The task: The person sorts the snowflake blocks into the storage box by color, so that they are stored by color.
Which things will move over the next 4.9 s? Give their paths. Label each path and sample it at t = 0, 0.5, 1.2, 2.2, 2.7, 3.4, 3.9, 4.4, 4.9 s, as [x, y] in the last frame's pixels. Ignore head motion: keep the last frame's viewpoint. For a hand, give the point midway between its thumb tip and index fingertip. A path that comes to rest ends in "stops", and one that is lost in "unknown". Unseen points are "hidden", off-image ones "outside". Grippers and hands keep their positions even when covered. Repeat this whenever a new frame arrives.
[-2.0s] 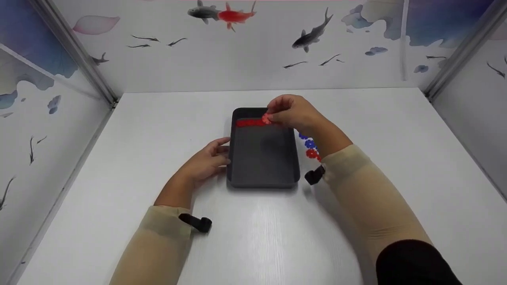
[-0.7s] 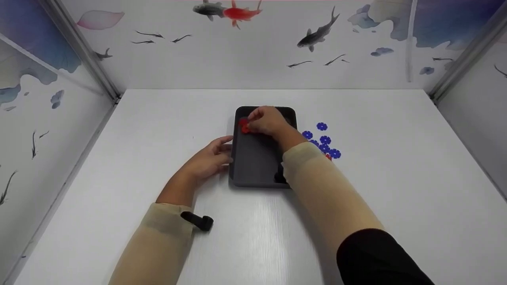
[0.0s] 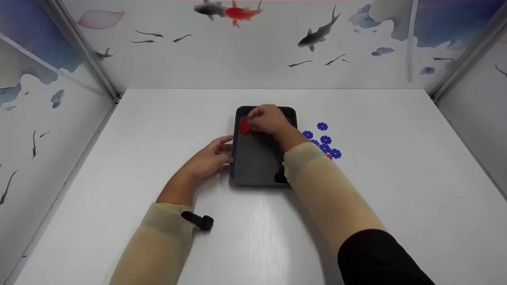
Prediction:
right hand: [253, 122] [251, 115] [277, 98] [332, 132] [332, 153] [330, 159] [330, 159] [334, 157] [331, 146]

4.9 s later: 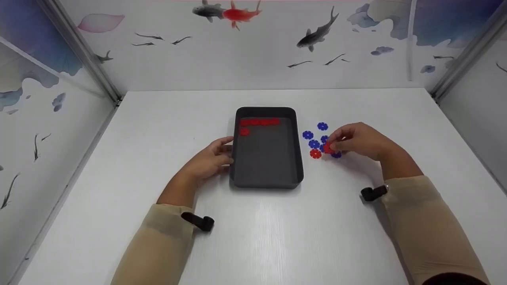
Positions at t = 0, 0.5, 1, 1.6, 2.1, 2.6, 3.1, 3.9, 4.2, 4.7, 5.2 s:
red snowflake block: [329, 148] [307, 132] [280, 117] [255, 111] [254, 126] [255, 131] stops
right hand: [332, 146] [312, 129] [286, 114] [262, 108] [261, 122] [262, 125] [268, 102] [314, 120] [320, 126] [322, 140] [319, 154]

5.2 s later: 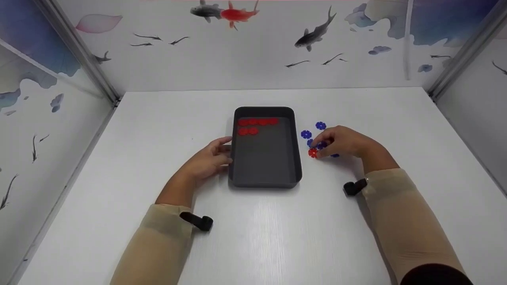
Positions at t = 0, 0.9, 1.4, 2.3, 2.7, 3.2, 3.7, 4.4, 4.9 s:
red snowflake block: [313, 153] [314, 152] [315, 150] [308, 131] [290, 124] [272, 115] [264, 124] [264, 130] [264, 131]
right hand: [317, 153] [317, 154] [319, 154] [311, 131] [294, 121] [276, 111] [268, 118] [267, 121] [265, 116]

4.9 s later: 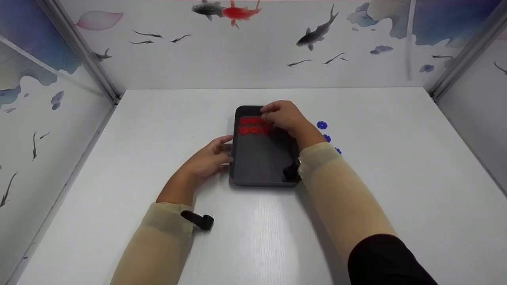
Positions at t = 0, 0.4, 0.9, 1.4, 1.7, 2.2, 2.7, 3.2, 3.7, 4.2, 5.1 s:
blue snowflake block: [322, 125] [322, 125] [322, 125] [322, 125] [322, 125] [322, 125] [322, 125] [322, 126] [324, 125] [325, 118] [272, 114]
right hand: [266, 115] [273, 100] [311, 106] [328, 112] [330, 114] [329, 118] [326, 126] [326, 128] [330, 125] [330, 117] [278, 112]

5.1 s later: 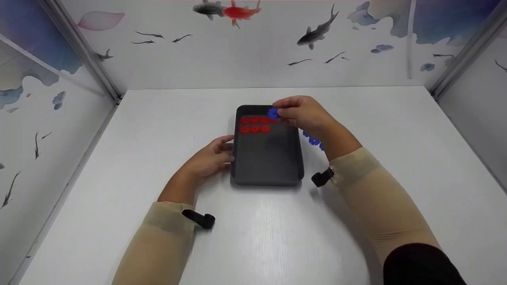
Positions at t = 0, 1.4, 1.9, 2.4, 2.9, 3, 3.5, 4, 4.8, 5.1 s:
blue snowflake block: [273, 113] [243, 143] stops
right hand: [279, 111] [248, 136] [254, 120] [281, 109] [321, 116] [325, 117] [336, 136] [338, 145] [339, 150] [340, 150]

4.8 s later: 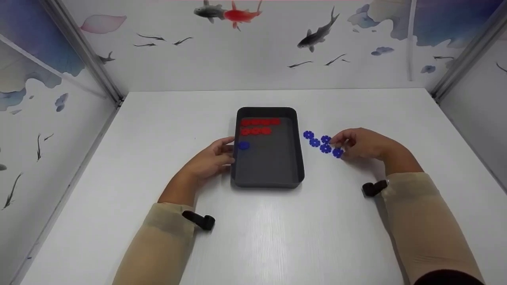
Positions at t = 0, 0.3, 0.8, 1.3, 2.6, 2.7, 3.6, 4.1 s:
blue snowflake block: [337, 152] [339, 151] [336, 148] [317, 135] [257, 133] [255, 134] [255, 145] [255, 145]
right hand: [339, 152] [341, 152] [340, 145] [321, 131] [260, 128] [259, 130] [259, 136] [265, 122]

